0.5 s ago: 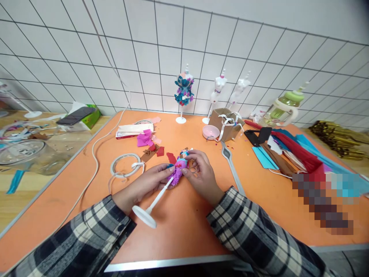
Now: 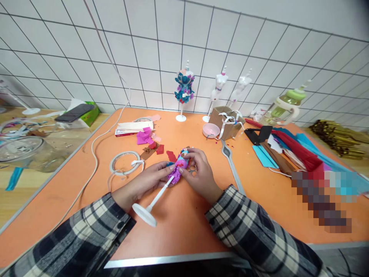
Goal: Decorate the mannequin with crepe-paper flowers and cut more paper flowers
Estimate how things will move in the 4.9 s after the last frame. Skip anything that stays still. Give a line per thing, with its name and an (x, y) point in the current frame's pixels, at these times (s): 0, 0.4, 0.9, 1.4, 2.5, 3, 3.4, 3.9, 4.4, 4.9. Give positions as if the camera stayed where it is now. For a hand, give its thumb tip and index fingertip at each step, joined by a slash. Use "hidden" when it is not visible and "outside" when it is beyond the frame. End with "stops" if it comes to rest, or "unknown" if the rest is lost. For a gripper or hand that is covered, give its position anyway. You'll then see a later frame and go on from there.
mini mannequin with purple and blue paper dress: (179, 168) (180, 168) (180, 168) (181, 170) (180, 171) (179, 168) (180, 164) (144, 128) (156, 134) (157, 140)
blue and purple paper flower: hidden hidden hidden hidden hidden hidden hidden (168, 166) (166, 171) (180, 157)
red crepe-paper scrap: hidden hidden hidden hidden hidden hidden hidden (126, 97) (142, 110) (160, 129)
left hand: (177, 167)/(177, 169) (179, 171)/(179, 172) (180, 171)/(179, 172) (182, 174)/(179, 173) (180, 173)/(180, 171) (177, 180)/(180, 162) (176, 178)/(174, 156) (152, 151)/(128, 128) (151, 150)/(135, 133) (157, 158)/(152, 159)
right hand: (181, 168)/(184, 159) (179, 170)/(187, 159) (178, 171)/(187, 165) (178, 173)/(187, 167) (187, 177)/(175, 177) (191, 173)/(179, 172) (199, 166)/(186, 163) (190, 162)/(186, 160) (169, 170)/(170, 168) (181, 160)/(181, 157)

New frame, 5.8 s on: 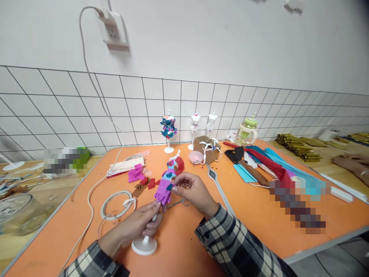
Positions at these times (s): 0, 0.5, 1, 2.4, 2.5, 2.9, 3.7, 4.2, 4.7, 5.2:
mini mannequin with purple and blue paper dress: (166, 185) (163, 175) (166, 177) (165, 179) (165, 178) (169, 177) (155, 170) (155, 171) stops
blue and purple paper flower: (170, 187) (169, 185) (166, 188) (161, 186) (160, 185) (164, 182) hidden hidden hidden hidden
red crepe-paper scrap: (179, 165) (175, 159) (179, 160) (179, 161) (181, 160) (198, 158) (199, 168) stops
small red and brown paper flower: hidden hidden hidden (185, 190) (185, 190) (185, 190) (186, 185) (157, 180) (154, 178) (150, 177)
left hand: (161, 201)/(164, 213) (167, 202)/(164, 214) (169, 204)/(167, 214) (166, 205)/(164, 215) (164, 204)/(161, 216) (164, 198)/(161, 208) (156, 193)/(158, 196) (158, 194)/(160, 196) (161, 197)/(162, 201) (162, 199)/(158, 210)
right hand: (171, 190)/(174, 186) (169, 187)/(173, 186) (169, 190)/(169, 189) (180, 162)/(178, 161) (182, 161)/(179, 161) (204, 158)/(197, 155) (186, 184)/(186, 183) (158, 180)/(158, 177) (161, 177)/(161, 175) (157, 179)/(156, 177)

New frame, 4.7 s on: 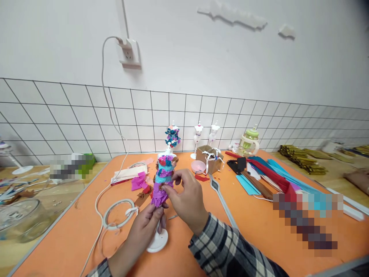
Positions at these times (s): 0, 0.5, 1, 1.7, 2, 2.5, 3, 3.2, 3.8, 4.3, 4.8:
mini mannequin with purple and blue paper dress: (163, 182) (162, 182) (160, 178) (163, 185) (159, 179) (148, 175) (154, 175) (159, 174) (167, 173) (179, 183) (179, 184)
left hand: (165, 207)/(165, 211) (166, 209)/(161, 220) (158, 200)/(157, 212) (160, 205)/(157, 215) (156, 199)/(156, 206) (155, 196)/(156, 198) (159, 198)/(162, 200) (164, 203)/(164, 205) (164, 205)/(163, 207) (172, 214)/(169, 216) (170, 213)/(168, 213)
right hand: (166, 186)/(166, 184) (163, 188)/(162, 186) (169, 186)/(165, 181) (167, 187)/(166, 188) (168, 191)/(165, 183) (160, 215)/(158, 219) (156, 218)/(158, 223) (158, 216)/(160, 221) (188, 188)/(182, 182) (187, 191)/(183, 192) (188, 191)/(187, 193)

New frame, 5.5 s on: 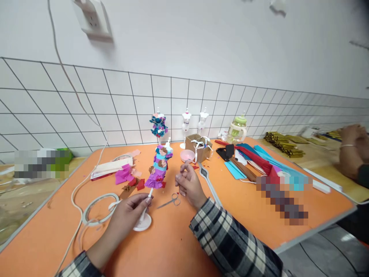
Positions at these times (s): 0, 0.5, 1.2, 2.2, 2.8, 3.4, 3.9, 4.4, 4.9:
mini mannequin with purple and blue paper dress: (160, 168) (146, 165) (140, 163) (141, 170) (149, 170) (156, 177) (158, 181) (149, 176) (150, 167)
left hand: (152, 199)/(152, 199) (148, 195)/(150, 196) (144, 193)/(148, 195) (151, 200)/(151, 203) (152, 200)/(149, 205) (154, 202)/(156, 207) (156, 205)/(157, 207) (153, 199)/(157, 199) (156, 187)/(159, 189)
right hand: (175, 174)/(180, 172) (164, 193)/(157, 180) (168, 192)/(161, 177) (148, 214)/(153, 218) (147, 217)/(151, 219) (147, 221)/(148, 221) (146, 220)/(149, 220) (148, 211)/(153, 210) (174, 198)/(174, 198)

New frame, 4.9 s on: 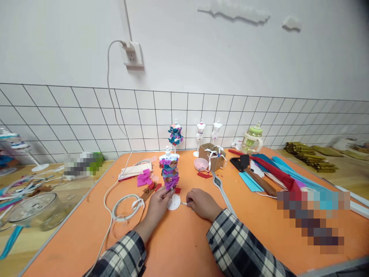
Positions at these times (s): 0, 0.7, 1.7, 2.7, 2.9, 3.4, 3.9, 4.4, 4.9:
small pink bowl: (201, 164) (197, 162) (194, 183) (192, 186) stops
tiny purple decoration: hidden hidden hidden hidden (195, 181) (183, 205) (178, 204) (178, 208) (177, 208)
left hand: (173, 191)/(176, 193) (174, 192)/(176, 191) (175, 190)/(175, 190) (176, 191)/(173, 190) (168, 188)/(163, 185) (178, 203)/(184, 208) (177, 204)/(179, 206) (182, 208)/(180, 213) (175, 207)/(176, 214)
right hand: (189, 204)/(188, 204) (196, 171)/(197, 165) (201, 186)/(199, 186) (199, 182)/(194, 180) (198, 182)/(195, 181) (187, 205)/(187, 202) (181, 206)/(178, 205) (183, 209)/(181, 209) (180, 209)/(177, 210)

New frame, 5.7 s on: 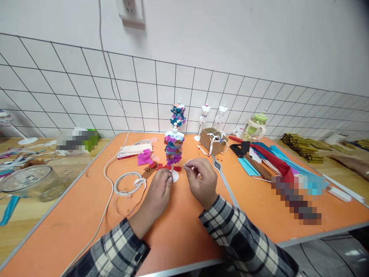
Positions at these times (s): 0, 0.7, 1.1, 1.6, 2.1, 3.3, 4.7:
tiny purple decoration: (185, 166) (178, 143) (178, 143) (181, 142) (182, 141) hidden hidden
left hand: (171, 176)/(172, 182) (179, 171)/(182, 173) (180, 173)/(184, 172) (181, 173)/(181, 179) (183, 175)/(181, 182) (177, 180)/(177, 184) (176, 174)/(176, 175)
right hand: (187, 165)/(185, 165) (182, 144)/(180, 146) (183, 143)/(181, 147) (184, 144)/(186, 143) (185, 142)/(182, 142) (190, 177)/(189, 173) (186, 150)/(182, 149)

